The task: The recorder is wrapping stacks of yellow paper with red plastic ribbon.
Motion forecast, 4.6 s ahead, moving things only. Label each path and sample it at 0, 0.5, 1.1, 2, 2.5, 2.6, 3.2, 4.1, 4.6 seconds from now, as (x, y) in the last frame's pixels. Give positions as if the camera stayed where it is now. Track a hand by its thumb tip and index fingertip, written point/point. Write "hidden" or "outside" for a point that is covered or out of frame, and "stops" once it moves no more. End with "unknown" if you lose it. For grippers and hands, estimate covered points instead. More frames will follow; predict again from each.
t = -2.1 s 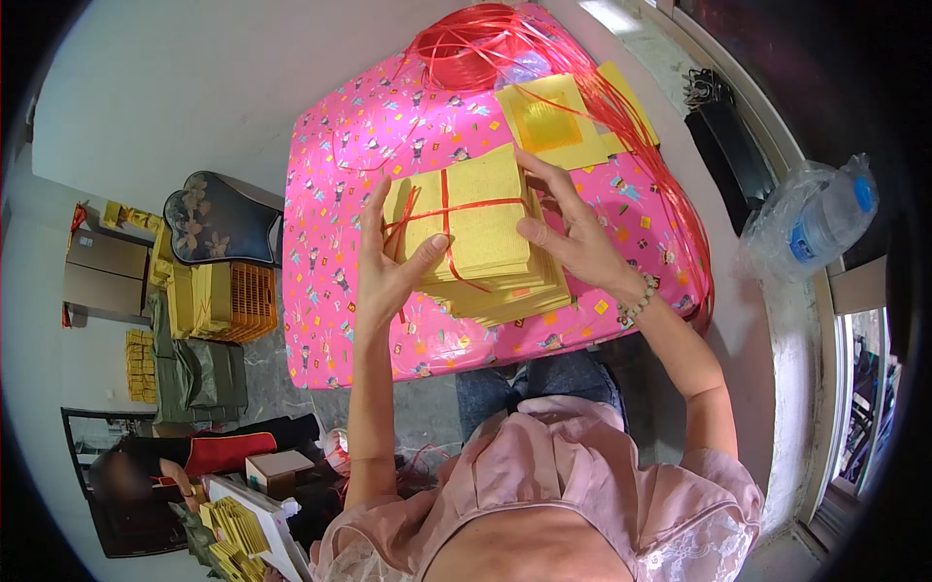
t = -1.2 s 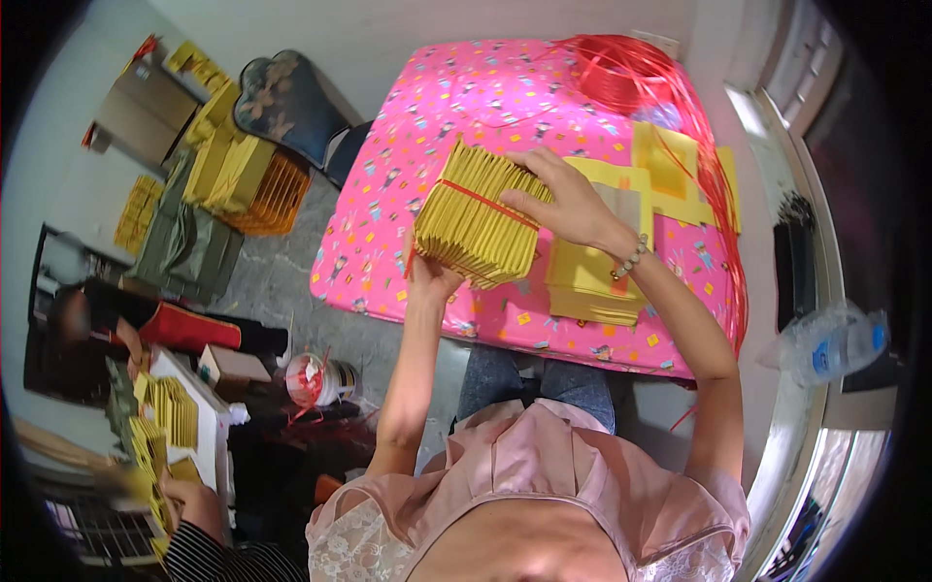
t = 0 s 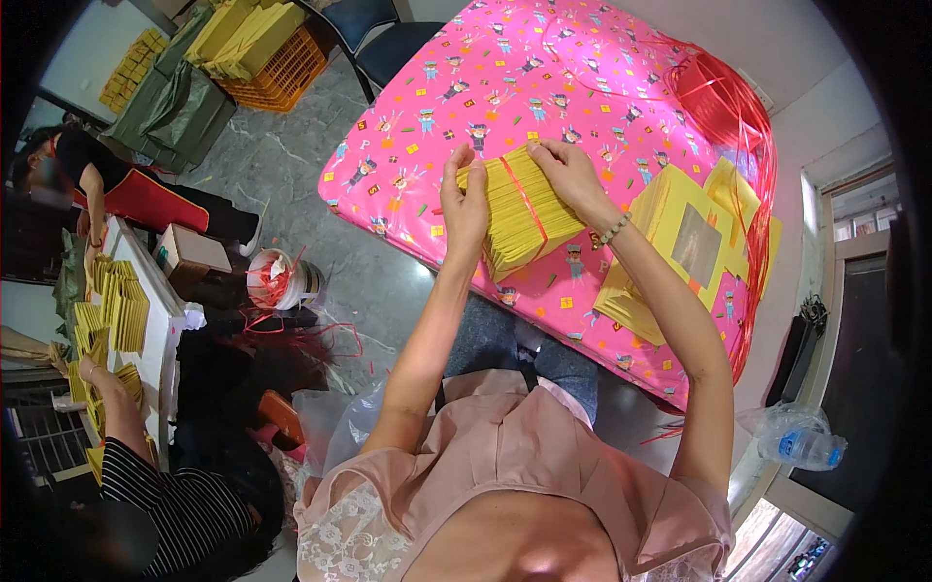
left hand: (478, 162)/(467, 145) (476, 155)/(486, 157) (472, 152)/(484, 162) (539, 148)/(550, 151) (541, 149)/(541, 153) (541, 148)/(540, 152) (538, 142)/(540, 150) (535, 137)/(529, 151) (532, 143)/(533, 144)
right hand: (529, 145)/(529, 153) (534, 148)/(535, 154) (534, 145)/(541, 154) (534, 154)/(544, 166) (538, 153)/(548, 166) (539, 152)/(548, 165) (532, 153)/(543, 161) stops

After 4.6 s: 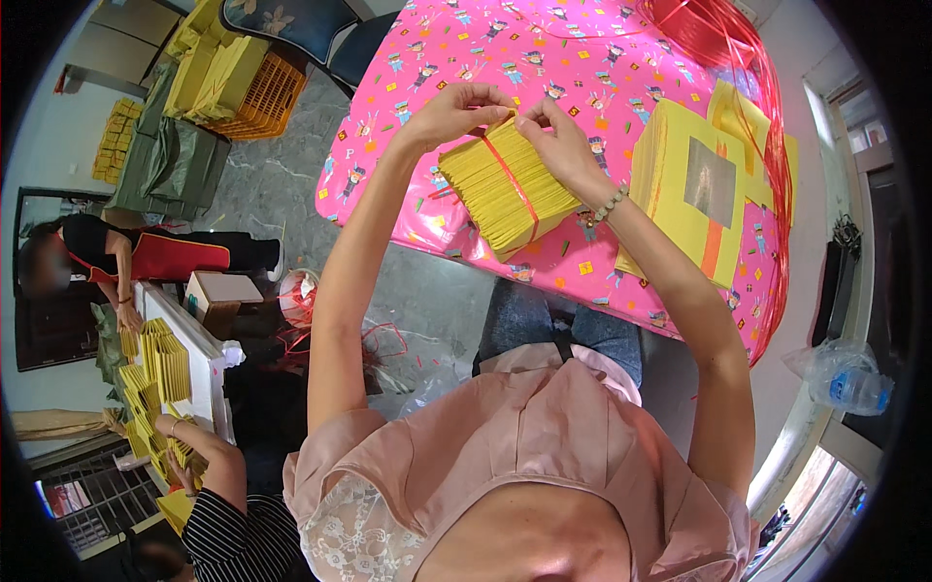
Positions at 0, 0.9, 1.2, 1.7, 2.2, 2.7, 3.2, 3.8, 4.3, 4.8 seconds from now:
yellow paper bundle tied with red ribbon: (511, 188) (508, 186) (509, 186) (508, 183) (504, 183) (503, 182) (491, 185) (482, 182) (468, 183) (478, 176)
left hand: (507, 111)/(510, 110) (507, 113)/(501, 115) (507, 116)/(502, 115) (506, 111)/(501, 110) (451, 165)/(405, 139) (491, 210)/(444, 180) (469, 196)/(444, 165) (395, 177)/(442, 158) (442, 128)/(408, 100) (461, 132)/(437, 102)
right hand: (516, 121)/(525, 122) (516, 119)/(523, 119) (516, 117)/(525, 119) (514, 112)/(522, 116) (556, 188)/(561, 167) (542, 201)/(554, 177) (557, 182)/(549, 155) (521, 195)/(517, 157) (476, 149)/(474, 105) (491, 149)/(505, 111)

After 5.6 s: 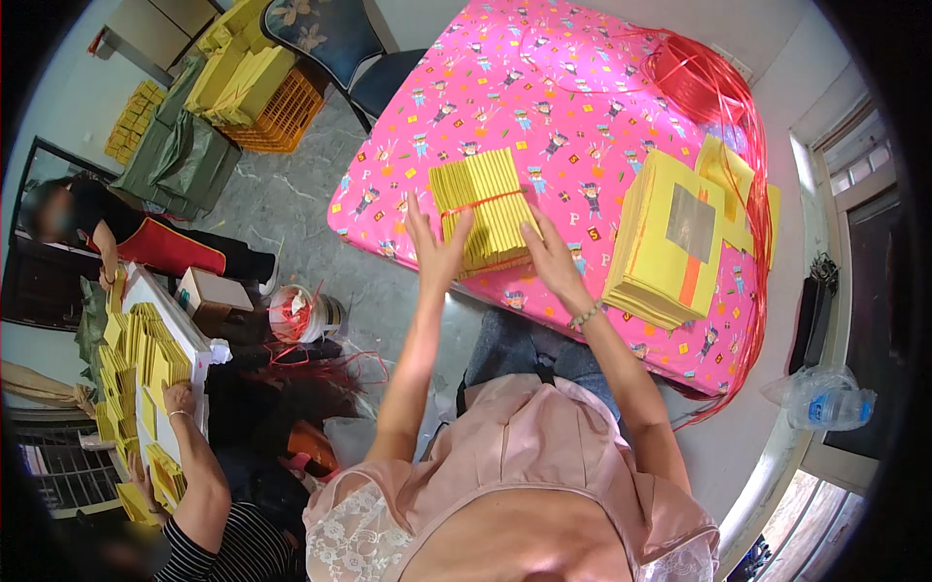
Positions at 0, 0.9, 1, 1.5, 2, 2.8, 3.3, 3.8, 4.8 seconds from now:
yellow paper bundle tied with red ribbon: (482, 210) (441, 174) (438, 155) (429, 71) (450, 59) stops
left hand: (467, 214)/(409, 193) (423, 191)/(422, 188) (417, 172)/(416, 172) (413, 68)/(404, 93) (471, 118)/(474, 122) (620, 226)/(610, 199) (633, 288)/(616, 217) (642, 293)/(653, 229) (647, 294)/(661, 273)
right hand: (523, 226)/(529, 206) (508, 286)/(501, 266) (536, 313)/(528, 299) (616, 362)/(613, 350) (697, 348)/(694, 341) (724, 289)/(728, 268) (690, 169)/(690, 165) (707, 183)/(705, 171) (695, 302)/(696, 298)

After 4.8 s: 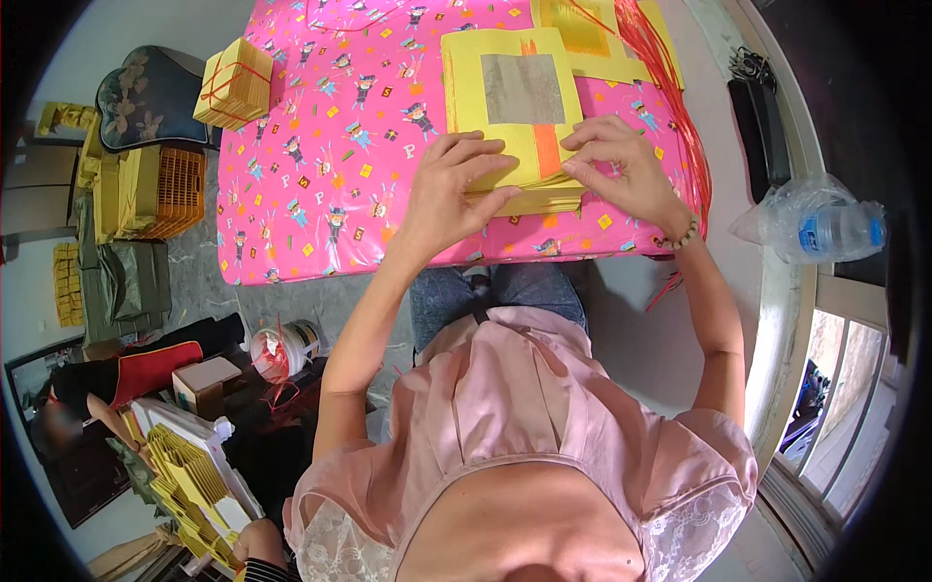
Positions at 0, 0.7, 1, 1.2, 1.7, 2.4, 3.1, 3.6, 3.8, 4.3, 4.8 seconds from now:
yellow paper sheet with silver foil square: (515, 108) (516, 106) (511, 95) (506, 60) (478, 69) (484, 66) (539, 110) (557, 117) (560, 118) (558, 123) (565, 125)
left hand: (508, 191)/(511, 160) (518, 186)/(510, 155) (503, 165)/(519, 135) (455, 121)/(467, 90) (408, 117)/(398, 100) (417, 93)/(409, 61) (514, 101)/(500, 76) (519, 107)/(500, 80) (493, 93)/(511, 79) (493, 103)/(513, 98) (517, 93)/(526, 83)
right hand: (573, 170)/(574, 165) (573, 161)/(575, 156) (575, 155)/(571, 141) (616, 77)/(605, 46) (587, 38)/(564, 23) (602, 19)/(578, 7) (565, 71)/(536, 67) (564, 117)/(574, 81) (567, 115)/(570, 83) (564, 120)/(575, 86) (563, 125)/(578, 83)

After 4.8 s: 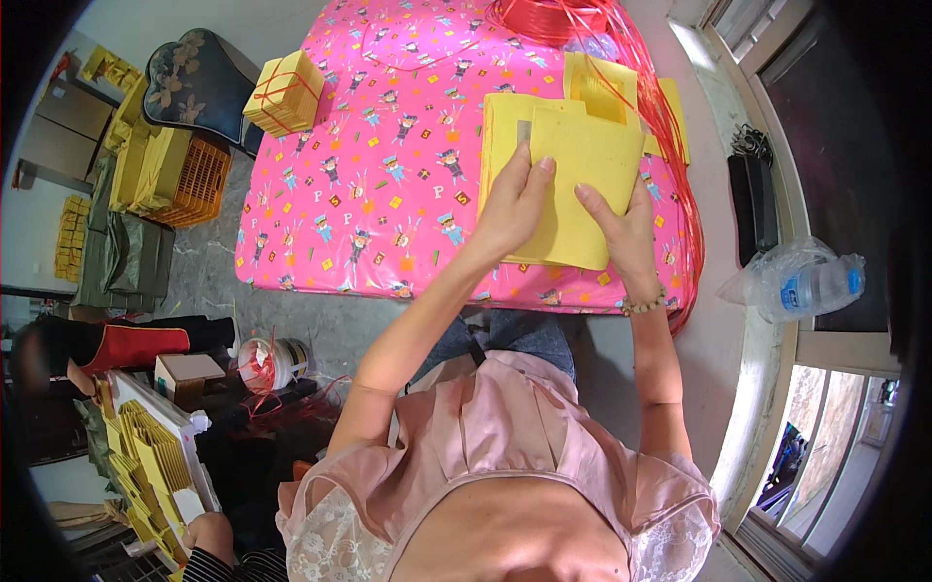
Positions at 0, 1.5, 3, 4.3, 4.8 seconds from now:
yellow paper sheet with silver foil square: (580, 188) (620, 233) (655, 256) (643, 218) (643, 218)
left hand: (545, 155)/(553, 147) (589, 183)/(597, 174) (578, 247)/(576, 226) (493, 251)/(477, 198) (485, 243)/(485, 203)
right hand: (579, 187)/(596, 153) (635, 230)/(625, 217) (688, 261)/(678, 257) (567, 247)/(569, 203) (570, 227)/(574, 201)

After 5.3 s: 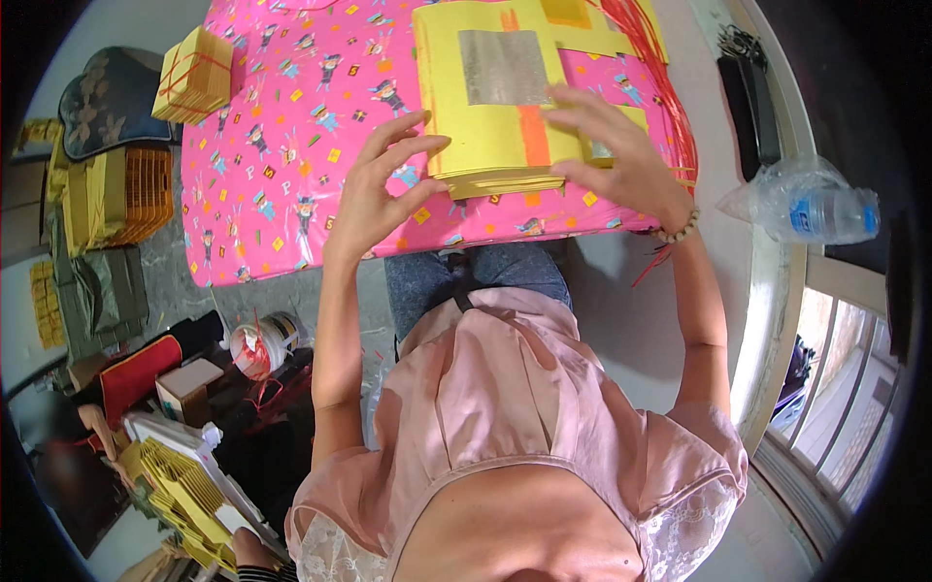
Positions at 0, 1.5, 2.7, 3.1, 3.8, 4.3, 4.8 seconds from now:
yellow paper sheet with silver foil square: (619, 128) (617, 142) (600, 131) (602, 131) (633, 132) stops
left hand: (445, 189)/(445, 139) (554, 267)/(572, 253) (623, 222)/(595, 157) (620, 233)/(619, 175) (433, 195)/(422, 153) (435, 187)/(430, 141) (455, 163)/(457, 129)
right hand: (561, 152)/(560, 114) (624, 168)/(631, 163) (596, 141)/(603, 106) (605, 134)/(610, 102) (537, 153)/(529, 107) (525, 170)/(527, 107) (525, 172)/(531, 105)

